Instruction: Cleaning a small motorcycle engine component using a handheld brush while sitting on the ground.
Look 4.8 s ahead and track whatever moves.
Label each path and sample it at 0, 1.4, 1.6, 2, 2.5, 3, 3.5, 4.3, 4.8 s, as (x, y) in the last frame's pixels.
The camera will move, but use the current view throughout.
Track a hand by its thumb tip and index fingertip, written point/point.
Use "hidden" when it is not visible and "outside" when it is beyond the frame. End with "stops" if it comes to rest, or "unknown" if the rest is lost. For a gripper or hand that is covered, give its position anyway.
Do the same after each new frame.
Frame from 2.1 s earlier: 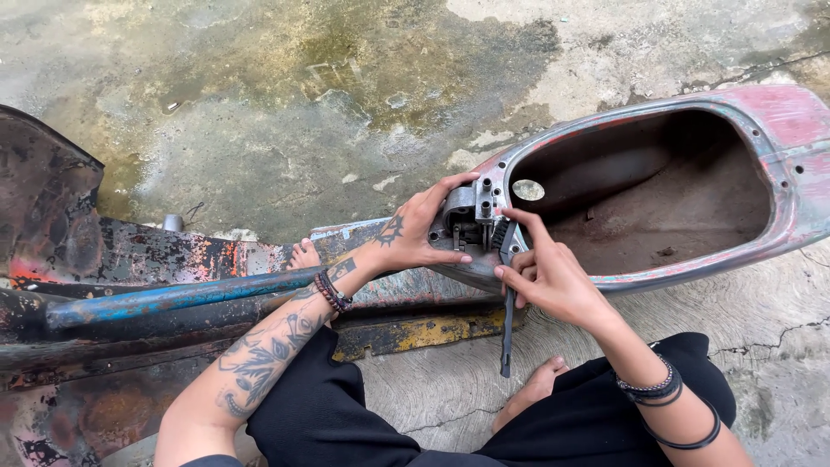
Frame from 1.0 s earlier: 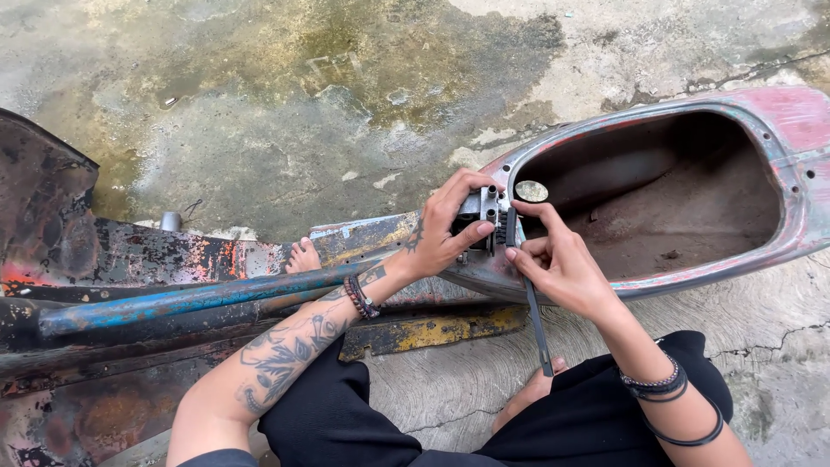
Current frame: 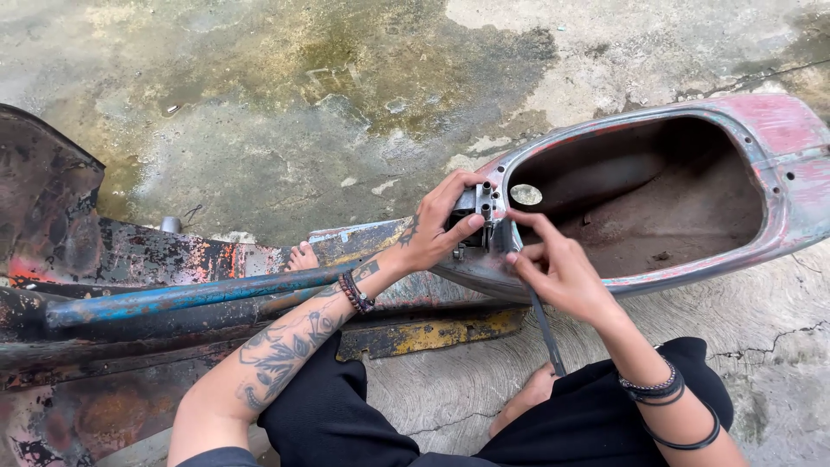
black handled brush: (533, 296) (561, 203) (570, 193) (574, 194) (581, 182) (588, 181) (598, 176) (585, 177) (754, 238)
left hand: (483, 216)/(491, 185) (468, 197)/(467, 188) (463, 200)/(462, 192) (467, 205)/(465, 190) (483, 238)/(483, 181) (483, 230)/(481, 181) stops
right hand: (513, 257)/(504, 212) (560, 216)/(574, 191) (654, 176)/(698, 140) (568, 192)/(547, 182) (565, 169)/(556, 179) (572, 168)/(564, 175) (578, 165)/(571, 175) (562, 164)/(553, 176) outside/(796, 195)

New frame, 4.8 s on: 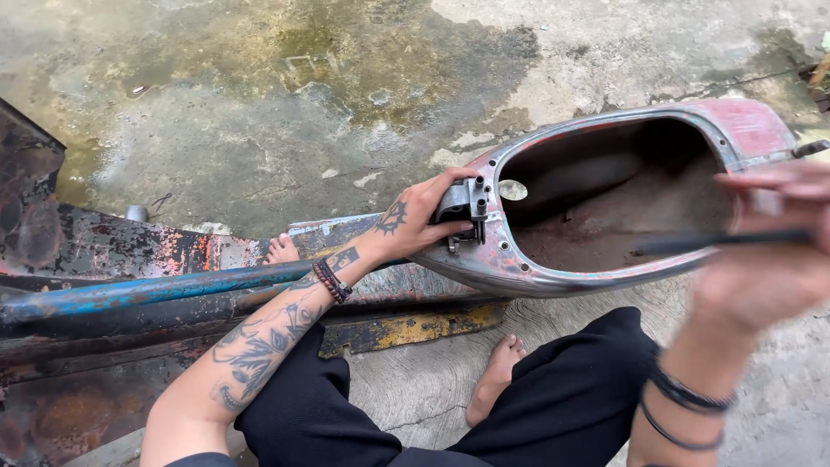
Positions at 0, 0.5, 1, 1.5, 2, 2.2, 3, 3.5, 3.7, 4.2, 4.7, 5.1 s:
black handled brush: (739, 239) (656, 309) (655, 311) (662, 199) (628, 163) (627, 150) (587, 172) (576, 170) (579, 172) (561, 186) (575, 186) (570, 189)
left hand: (475, 226)/(478, 179) (472, 226)/(477, 179) (474, 223)/(478, 180) (471, 226)/(476, 180) (466, 234)/(444, 134) (516, 314)/(508, 298) (550, 368)/(545, 362) (525, 364)/(535, 341) (450, 357)/(428, 310) (490, 262)/(484, 162) (486, 236)/(478, 165) (484, 234)/(477, 181)
right hand: (824, 209)/(779, 198) (633, 317)/(629, 314) (619, 319)/(618, 317) (724, 163)/(656, 190) (660, 144)/(629, 157) (653, 129)/(622, 146) (597, 152)/(575, 171) (594, 149)/(570, 170) (600, 155)/(575, 171) (579, 180)/(547, 178) (584, 178)/(562, 180) (567, 178)/(557, 185)

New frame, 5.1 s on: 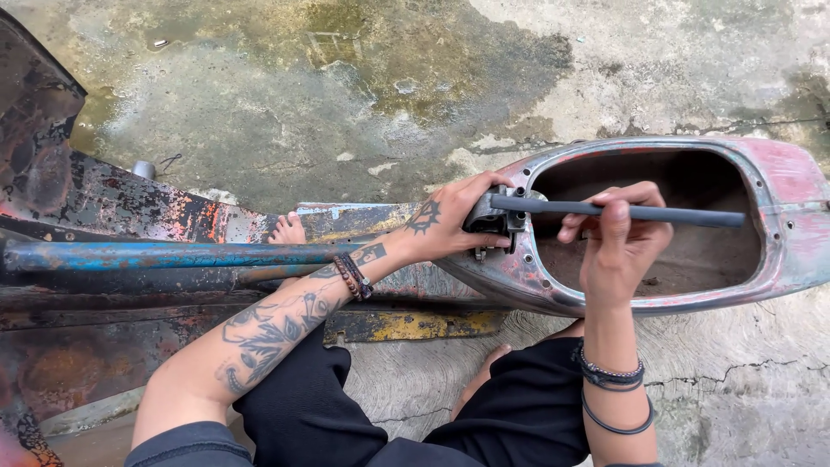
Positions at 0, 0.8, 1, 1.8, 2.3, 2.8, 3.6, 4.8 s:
black handled brush: (617, 211) (620, 207) (621, 209) (608, 219) (571, 195) (542, 257) (593, 205) (565, 242)
left hand: (513, 244)/(513, 188) (506, 238)/(507, 188) (507, 242)/(508, 189) (502, 196)/(499, 187) (480, 191)/(480, 184) (489, 182)/(496, 170) (489, 216)/(500, 172) (490, 217)/(500, 171)
right hand: (618, 200)/(601, 205) (625, 200)/(600, 199) (626, 202)/(604, 200) (597, 226)/(592, 200) (524, 180)/(526, 188) (507, 258)/(510, 234) (594, 201)/(569, 192) (542, 238)/(542, 219)

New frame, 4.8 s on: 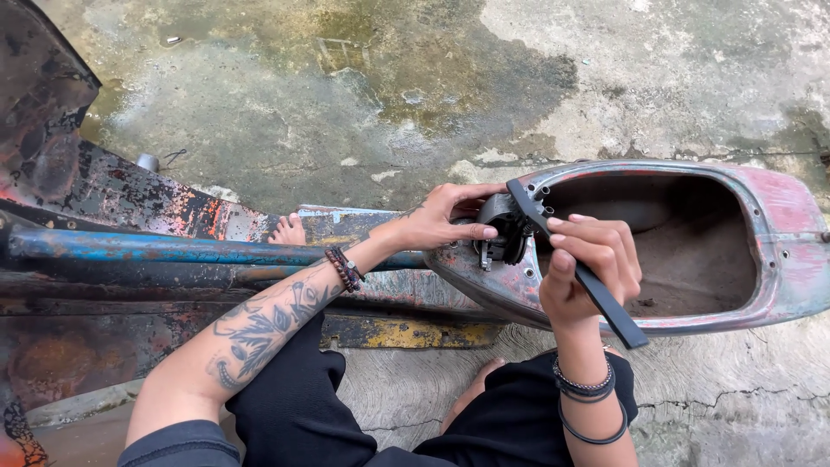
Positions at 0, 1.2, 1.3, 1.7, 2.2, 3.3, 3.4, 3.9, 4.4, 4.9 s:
black handled brush: (573, 262) (592, 255) (576, 244) (568, 246) (572, 247) (581, 250) (567, 236) (577, 247) (583, 257) (491, 241)
small metal engine component: (504, 228) (507, 228) (506, 229) (505, 229) (505, 230) (506, 231) (506, 230) (507, 230) (509, 231) (524, 209)
left hand: (496, 233)/(508, 187) (493, 234)/(503, 187) (493, 236)/(501, 188) (493, 237)/(505, 189) (495, 235)/(509, 189) (493, 235)/(505, 187) (495, 236)/(506, 189) (496, 236)/(506, 186) (503, 239)/(513, 184) (496, 186)/(478, 146)
right hand: (552, 257)/(551, 238) (580, 252)/(566, 237) (558, 241)/(551, 225) (551, 241)/(545, 227) (554, 244)/(548, 229) (565, 245)/(557, 230) (546, 230)/(543, 219) (558, 243)/(552, 226) (567, 258)/(565, 230) (473, 242)/(463, 229)

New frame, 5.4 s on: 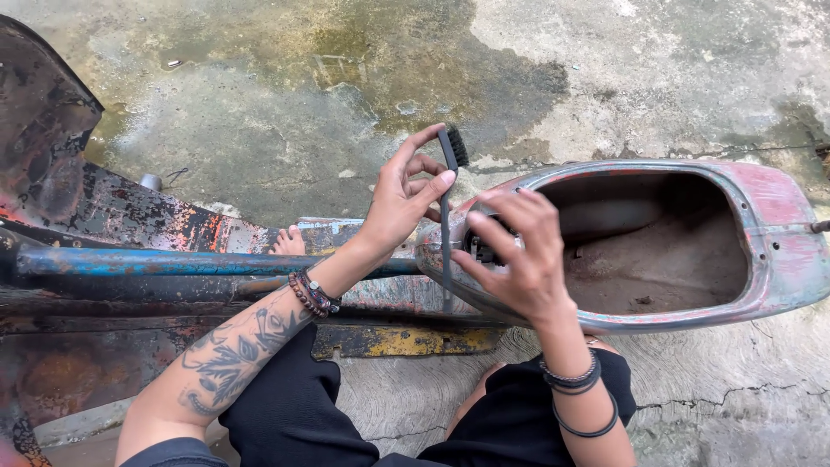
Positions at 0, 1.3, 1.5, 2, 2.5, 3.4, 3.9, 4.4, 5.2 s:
black handled brush: (446, 215) (426, 253) (416, 276) (425, 264) (399, 286) (539, 289) outside outside outside
small metal engine component: (489, 237) (493, 231) (491, 232) (488, 232) (506, 252) (510, 269) (473, 224) (455, 248) outside
left hand: (453, 174)/(442, 127) (454, 227)/(464, 183) (442, 250)/(449, 210) (445, 234)/(450, 195) (435, 268)/(444, 207) (553, 292)/(565, 223) (483, 234)/(493, 188) (467, 247)/(462, 203) outside
right hand: (453, 247)/(466, 217) (534, 193)/(500, 201) (532, 191)/(501, 203) (530, 192)/(501, 207) (558, 206)/(530, 184) (512, 311)/(502, 308) outside outside outside

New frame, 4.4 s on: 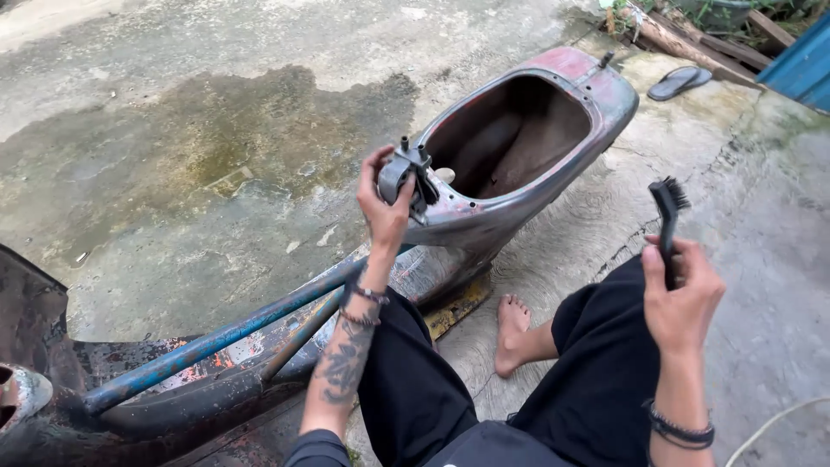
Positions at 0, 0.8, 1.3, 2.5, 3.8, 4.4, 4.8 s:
black handled brush: (668, 233) (573, 402) (528, 409) (551, 460) (552, 444) (546, 449) (539, 451)
small metal engine component: (407, 179) (511, 386) (489, 370) (514, 415) (524, 416) (515, 414) (514, 413)
left hand: (414, 172)/(392, 148) (478, 371)/(530, 363) (482, 400)/(473, 334) (513, 443)/(508, 371) (540, 454)/(523, 381) (521, 450)/(516, 379) (510, 441)/(510, 378)
right hand: (650, 247)/(652, 240) (581, 407)/(568, 431) (534, 414)/(544, 446) (546, 460)/outside (561, 441)/outside (552, 444)/outside (550, 446)/(527, 452)

